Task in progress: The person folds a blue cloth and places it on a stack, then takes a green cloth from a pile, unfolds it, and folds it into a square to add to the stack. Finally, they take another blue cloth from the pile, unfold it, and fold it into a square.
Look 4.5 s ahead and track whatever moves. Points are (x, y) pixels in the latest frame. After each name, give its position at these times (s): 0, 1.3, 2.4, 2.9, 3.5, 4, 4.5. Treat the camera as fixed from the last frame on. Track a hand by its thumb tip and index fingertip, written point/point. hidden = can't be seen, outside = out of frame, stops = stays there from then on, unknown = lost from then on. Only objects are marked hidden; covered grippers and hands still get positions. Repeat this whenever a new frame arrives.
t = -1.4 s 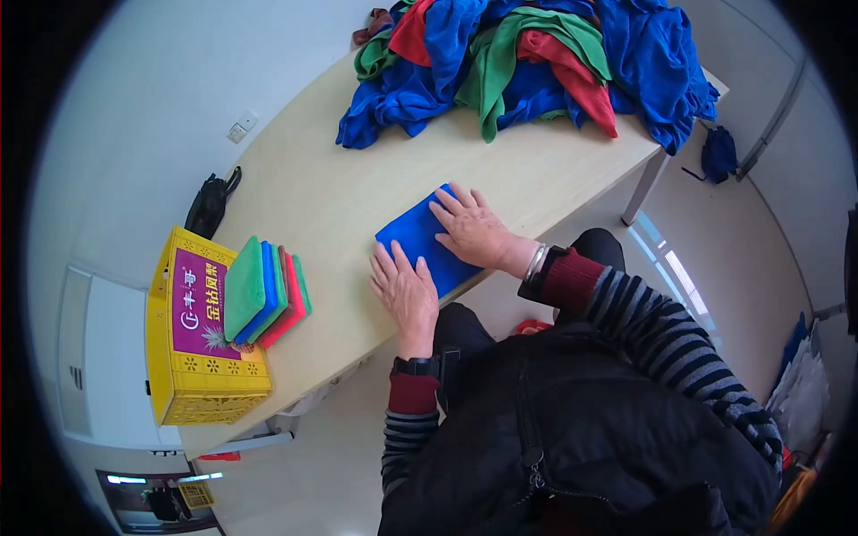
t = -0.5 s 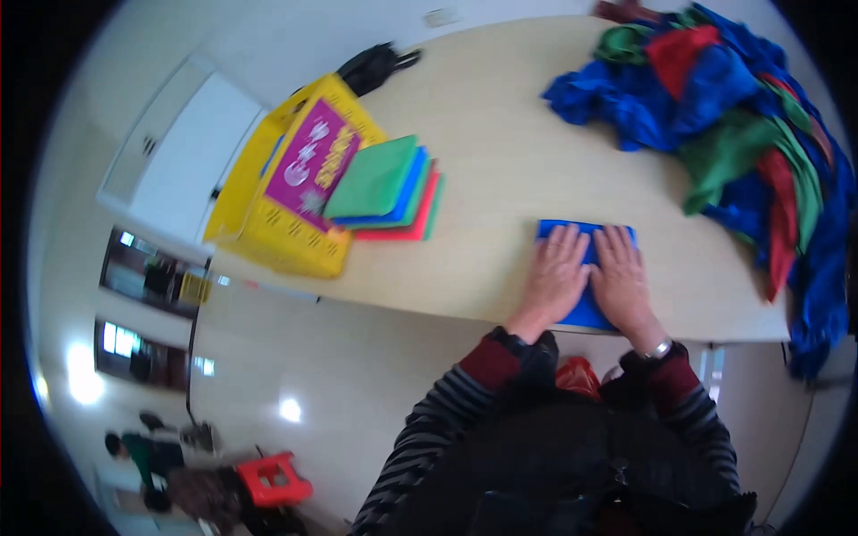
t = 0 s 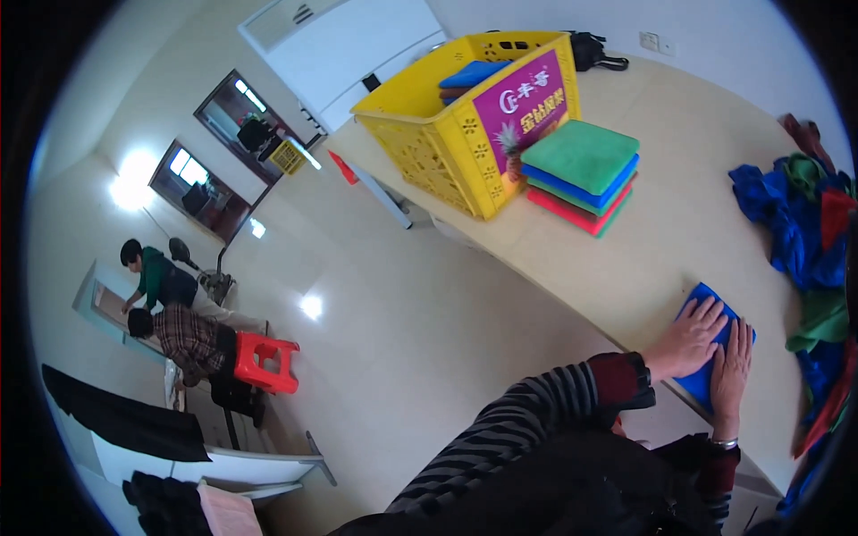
left hand: (716, 347)/(722, 315) (722, 350)/(723, 314) (725, 346)/(722, 306) (724, 352)/(727, 308) (716, 355)/(721, 316) (707, 358)/(714, 317) (693, 368)/(698, 326)

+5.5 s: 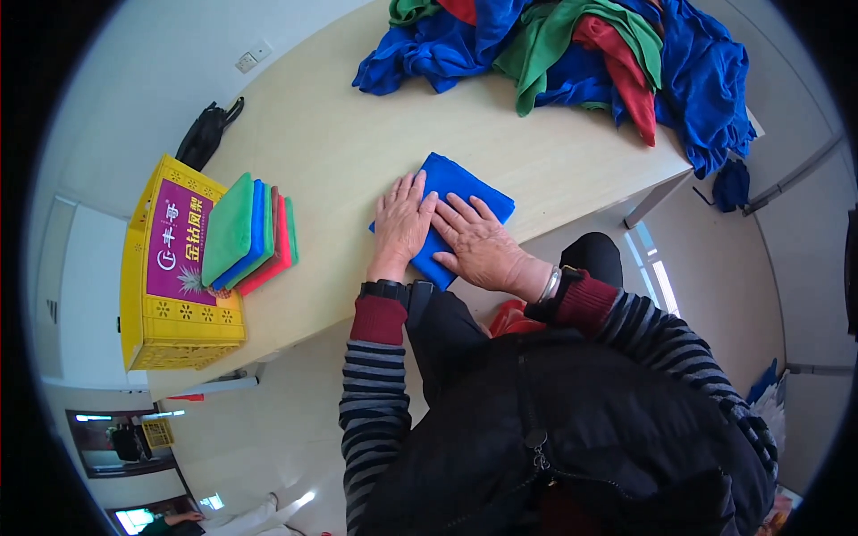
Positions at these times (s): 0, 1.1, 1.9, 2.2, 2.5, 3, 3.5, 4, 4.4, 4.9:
blue cloth: (441, 220) (437, 217) (432, 227) (406, 293) (362, 308) (197, 216) (203, 239) (215, 234) stops
green cloth: (535, 48) (535, 48) (535, 48) (535, 48) (535, 48) (535, 48) (535, 48) (535, 48) (540, 44) (481, 150)
left hand: (432, 196)/(418, 172) (435, 250)/(395, 226) (408, 284)/(388, 271) (382, 309)/(396, 290) (323, 319)/(335, 300) (172, 237)/(186, 226) (187, 252)/(203, 240) (325, 270)/(328, 268) (376, 260)/(376, 261) (398, 256)/(376, 241)
right hand: (438, 256)/(433, 211) (449, 184)/(445, 156) (442, 201)/(440, 168) (411, 264)/(396, 229) (452, 234)/(443, 202) unknown

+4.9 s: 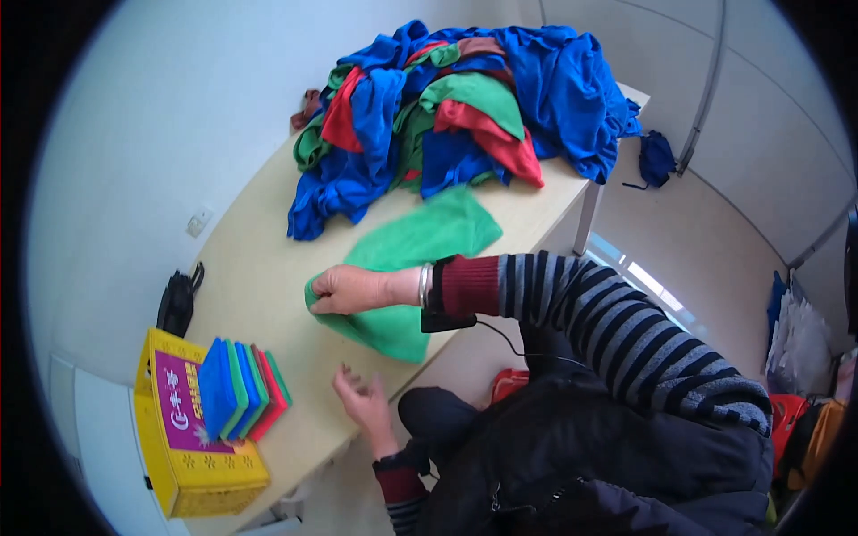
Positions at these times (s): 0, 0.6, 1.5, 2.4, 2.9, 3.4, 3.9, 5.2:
green cloth: (399, 265) (378, 336) (318, 257) (337, 277) (328, 249) (410, 330) (397, 337) (391, 358)
left hand: (369, 375)/(347, 368) (338, 394)/(335, 391) (210, 322)/(204, 327) (174, 346)/(177, 358) (161, 374)/(166, 369) (300, 466)/(298, 459) (293, 479)/(290, 472) (358, 357)/(351, 344)
right hand: (316, 310)/(329, 304) (417, 318)/(411, 314) (418, 108)/(418, 105) (469, 95)/(469, 92) (473, 76)/(469, 69) (562, 239)/(554, 238) (568, 224)/(560, 221) (377, 358)/(355, 355)

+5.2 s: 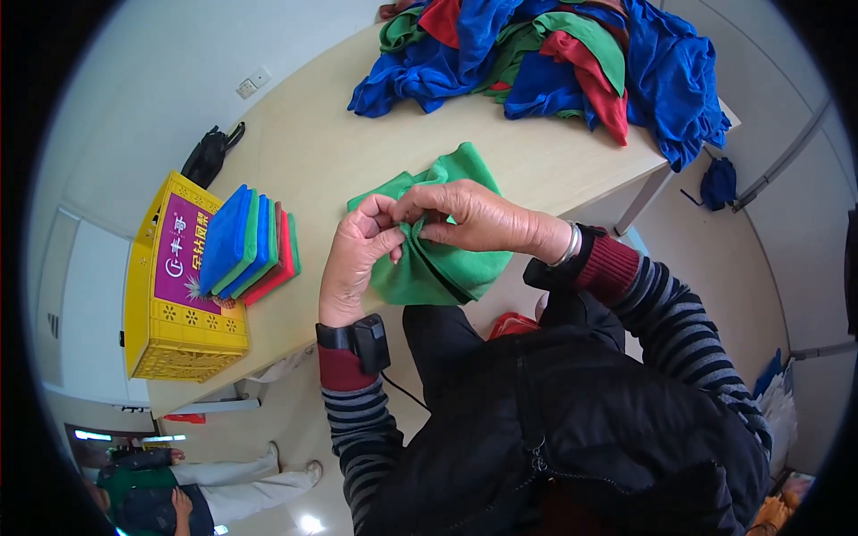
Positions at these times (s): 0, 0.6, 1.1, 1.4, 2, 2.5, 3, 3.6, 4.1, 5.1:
green cloth: (436, 241) (440, 237) (431, 238) (430, 236) (416, 179) (408, 182) (373, 83) (417, 211) (411, 227) (398, 229)
left hand: (404, 228)/(400, 212) (391, 240)/(385, 234) (455, 309)/(447, 299) (463, 309)/(447, 300) (334, 301)/(322, 298) (218, 213)/(216, 203) (226, 161)/(222, 151) (329, 296)/(329, 289) (307, 265)/(309, 258) (351, 244)/(337, 229)
right hand: (424, 234)/(404, 222) (416, 208)/(400, 200) (394, 173)/(383, 165) (386, 170)/(377, 159) (438, 34)/(434, 36) (483, 6)/(484, 12) (471, 4)/(463, 1) (498, 271)/(496, 264) (445, 318)/(444, 309) (462, 265)/(459, 244)

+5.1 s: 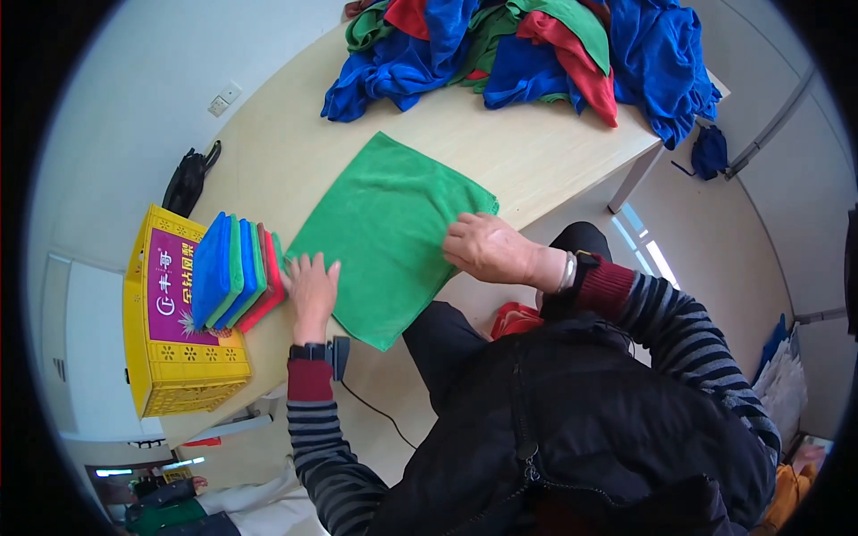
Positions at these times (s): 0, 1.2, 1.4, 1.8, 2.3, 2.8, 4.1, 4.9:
green cloth: (385, 239) (405, 223) (397, 229) (397, 229) (397, 229) (397, 229) (397, 229) (389, 237)
left hand: (337, 261)/(322, 246) (400, 126)/(389, 115) (420, 178)/(401, 153) (369, 302)/(340, 281) (352, 282)/(325, 268) (337, 249)/(313, 236) (362, 326)/(336, 312) (364, 340)/(350, 326)
right hand: (455, 272)/(450, 250) (454, 268)/(437, 235) (461, 236)/(449, 200) (462, 222)/(454, 183) (451, 210)/(444, 174) (413, 173)/(413, 141) (496, 193)/(490, 158) (477, 257)/(452, 226)

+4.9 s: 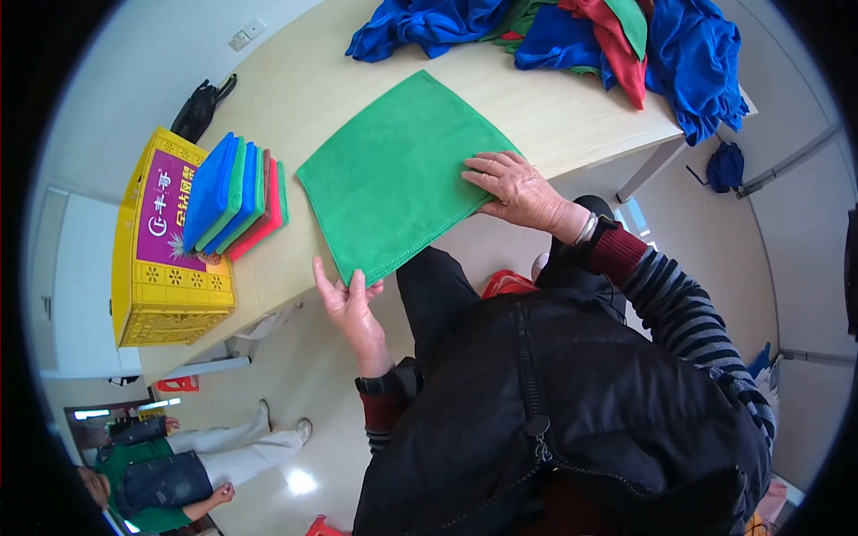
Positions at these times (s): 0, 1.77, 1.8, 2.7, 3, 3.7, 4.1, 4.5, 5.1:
green cloth: (399, 174) (404, 172) (406, 172) (415, 181) (414, 182) (421, 183) stops
left hand: (357, 272)/(345, 257) (322, 197)/(321, 196) (323, 198)/(322, 196) (340, 236)/(309, 215) (344, 242)/(311, 221) (374, 230)/(352, 211) (389, 200)/(372, 176) (358, 211)/(334, 197) (419, 246)/(413, 226)
right hand: (486, 205)/(466, 169) (464, 112)/(476, 111) (466, 115)/(478, 114) (504, 129)/(509, 128) (495, 138)/(499, 130) (469, 151)/(469, 120) (409, 187)/(403, 156) (459, 143)/(460, 114) (452, 162)/(448, 134)

